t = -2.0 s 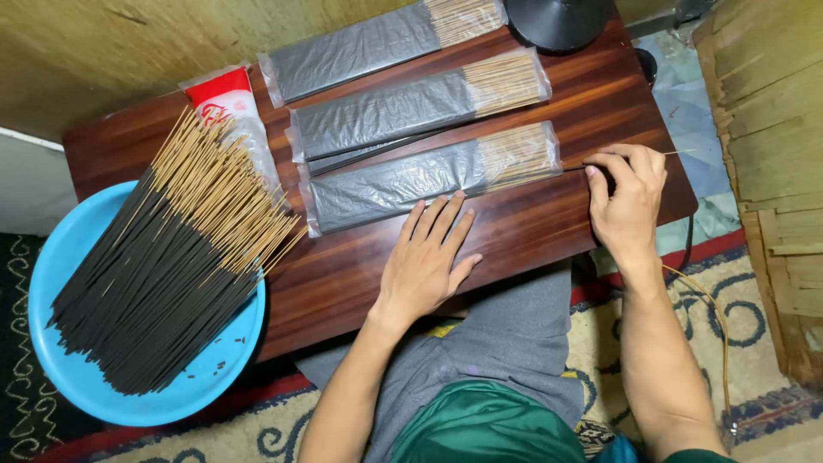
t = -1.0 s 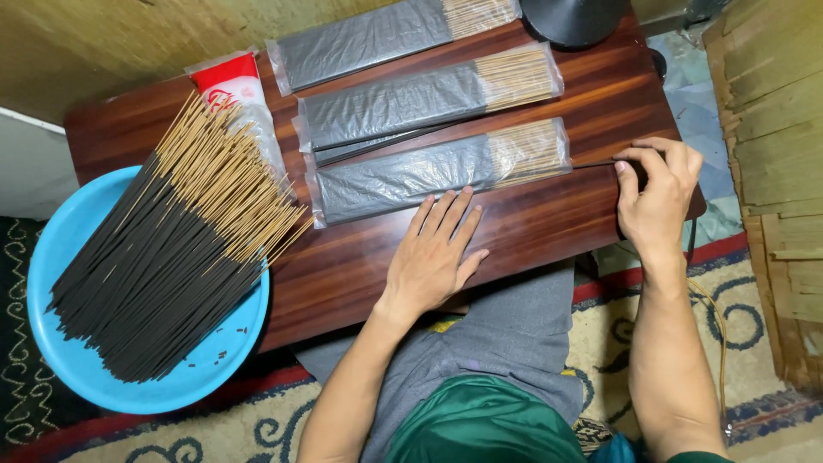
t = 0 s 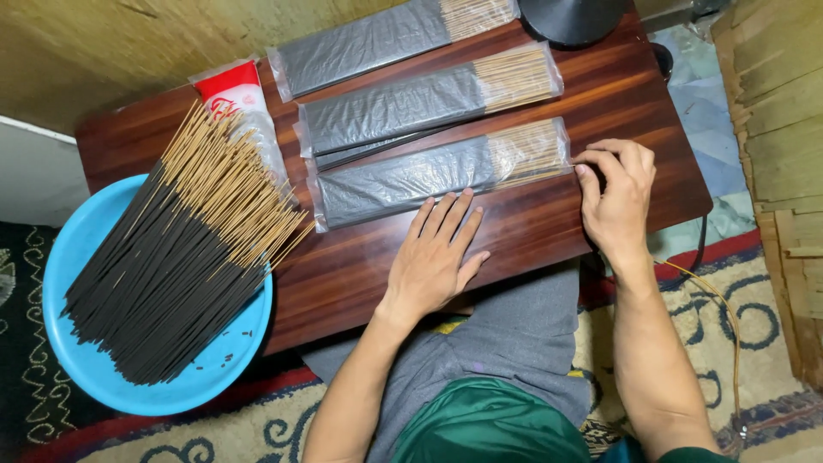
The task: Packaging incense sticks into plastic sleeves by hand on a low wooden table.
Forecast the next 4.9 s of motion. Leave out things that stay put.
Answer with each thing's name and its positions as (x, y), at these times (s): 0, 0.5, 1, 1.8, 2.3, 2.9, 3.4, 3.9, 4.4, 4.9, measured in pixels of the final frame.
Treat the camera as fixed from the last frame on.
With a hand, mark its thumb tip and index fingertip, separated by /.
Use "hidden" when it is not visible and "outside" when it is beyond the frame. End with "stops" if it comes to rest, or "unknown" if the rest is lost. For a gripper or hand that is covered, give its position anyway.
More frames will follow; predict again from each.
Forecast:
thin bunch of black incense sticks: (517, 177) (496, 184) (476, 190) (459, 195) (451, 197) (449, 199) hidden hidden hidden hidden
left hand: (489, 252)/(480, 208) (460, 245)/(442, 206) (428, 247)/(413, 216) (425, 249)/(411, 216) (425, 250)/(411, 217) (426, 249)/(412, 216) (425, 249)/(401, 216) (423, 250)/(402, 213) (413, 247)/(390, 211) (388, 267)/(364, 226)
right hand: (577, 166)/(574, 163) (580, 163)/(578, 159) (578, 166)/(577, 161) (552, 165)/(563, 149) (542, 166)/(560, 153) (531, 170)/(554, 158) (443, 223)/(447, 200) (438, 225)/(450, 199) (437, 223)/(446, 199) (433, 216)/(444, 204)

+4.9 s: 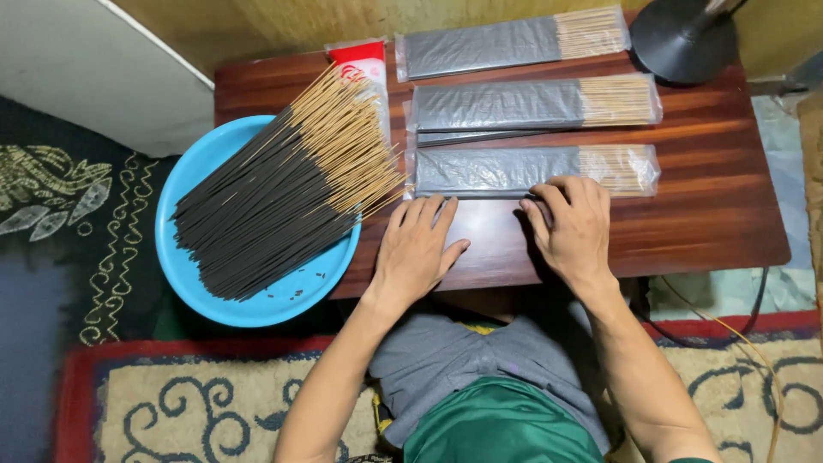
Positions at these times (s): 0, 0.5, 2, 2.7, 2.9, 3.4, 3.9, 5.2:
thin bunch of black incense sticks: hidden hidden (278, 237) (426, 208) (483, 206) (606, 208) (725, 200) (763, 202)
left hand: (467, 239)/(455, 197) (323, 269)/(307, 251) (234, 272)/(233, 267) (362, 236)/(359, 228) (403, 228)/(396, 209) (510, 217)/(508, 208) (554, 236)/(549, 194) (555, 240)/(549, 200)
right hand: (521, 200)/(533, 192) (370, 206)/(365, 198) (291, 228)/(296, 219) (390, 220)/(385, 218) (463, 209)/(459, 204) (547, 214)/(541, 206) (665, 191)/(658, 182) (702, 199)/(695, 190)

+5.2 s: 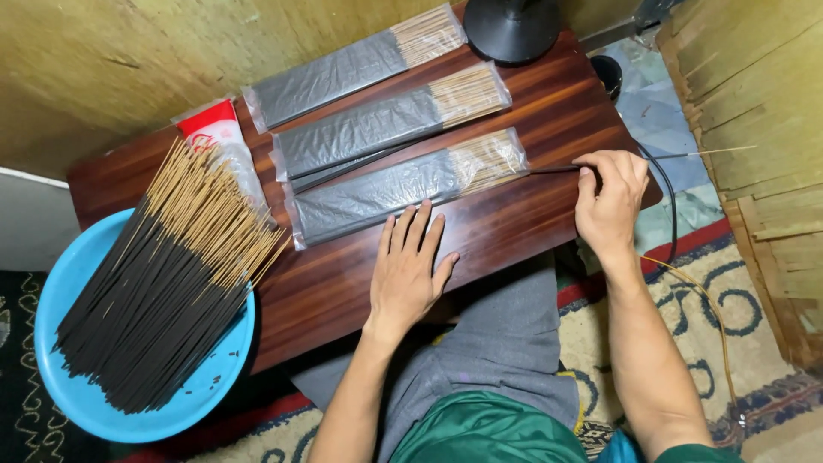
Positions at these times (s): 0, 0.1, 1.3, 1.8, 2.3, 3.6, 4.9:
thin bunch of black incense sticks: (633, 159) (629, 158) (564, 160) (556, 166) (545, 170) (513, 180) (479, 190)
right hand: (583, 170)/(574, 164) (579, 168)/(570, 162) (557, 169)/(552, 160) (548, 171)/(546, 165) (541, 173)/(538, 168) (548, 172)/(544, 166) (549, 173)/(547, 170)

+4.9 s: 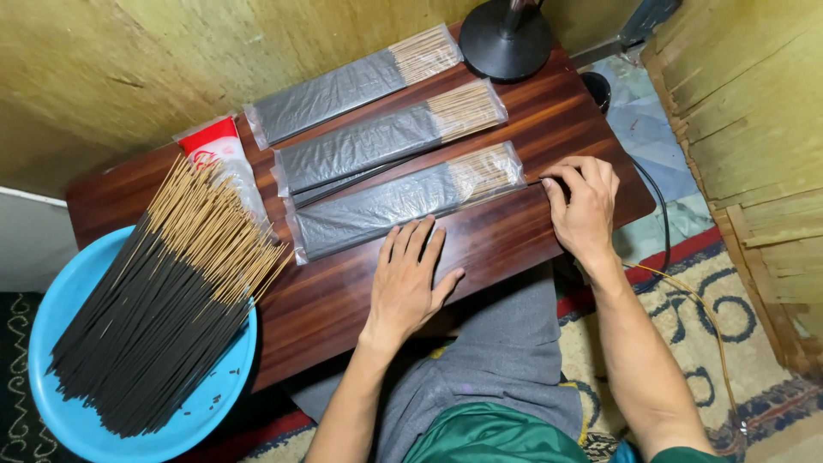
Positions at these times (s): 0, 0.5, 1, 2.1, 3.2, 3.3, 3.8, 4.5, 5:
thin bunch of black incense sticks: (478, 199) (454, 207) (431, 213) (419, 216) (418, 220) (417, 219) hidden hidden hidden
left hand: (463, 269)/(443, 228) (444, 274)/(423, 233) (449, 271)/(427, 230) (447, 272)/(424, 229) (450, 273)/(427, 230) stops
right hand: (546, 181)/(544, 179) (541, 184)/(541, 181) (515, 182)/(522, 174) (519, 184)/(525, 182) (513, 179)/(523, 180) (513, 179)/(523, 180) (518, 176)/(528, 176) (518, 177)/(526, 177) (512, 178)/(519, 181)

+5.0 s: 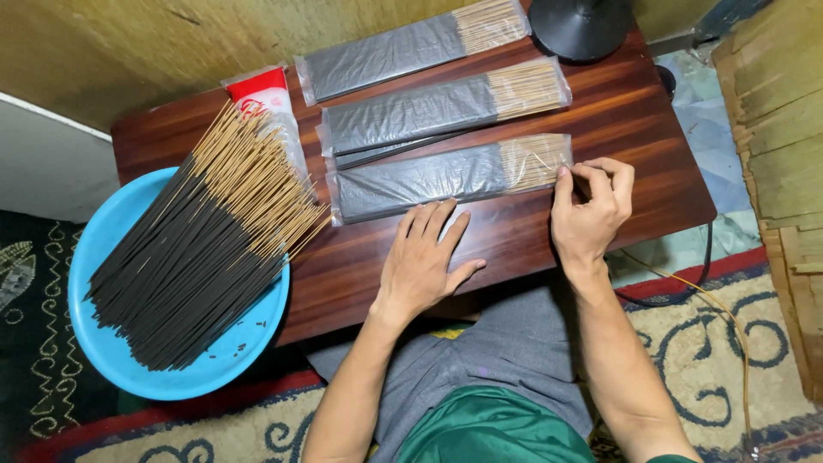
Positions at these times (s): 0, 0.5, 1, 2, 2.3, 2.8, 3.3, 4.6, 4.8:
left hand: (485, 261)/(467, 212) (485, 259)/(467, 210) (486, 258)/(468, 210) (443, 246)/(417, 213) (407, 246)/(377, 218) (384, 276)/(358, 242) (206, 326)/(196, 318) (185, 340)/(180, 336) (182, 339)/(177, 333)
right hand: (563, 166)/(570, 170) (559, 168)/(566, 172) (560, 168)/(565, 172) (447, 223)/(453, 197) (441, 221)/(445, 197) (407, 223)/(416, 214) (238, 272)/(234, 270) (223, 278)/(236, 273) (260, 266)/(256, 258)

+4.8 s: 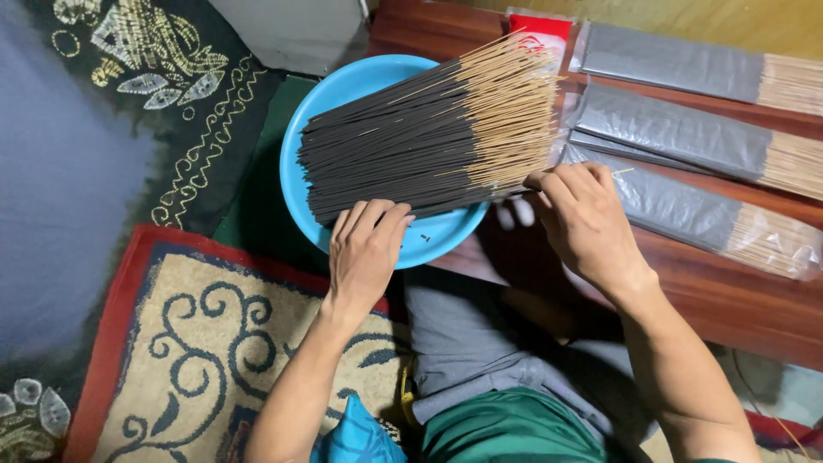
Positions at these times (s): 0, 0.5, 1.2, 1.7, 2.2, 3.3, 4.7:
thin bunch of black incense sticks: (495, 197) (628, 223) (816, 306) outside outside outside (726, 241)
left hand: (412, 217)/(406, 209) (558, 222)/(554, 211) (695, 267)/(699, 253) (728, 285)/(737, 251) (714, 287)/(721, 250) (716, 288)/(723, 256) (624, 231)/(634, 220)
right hand: (529, 197)/(534, 187) (600, 217)/(603, 213) (762, 288)/(757, 278) outside outside outside (656, 236)/(651, 222)

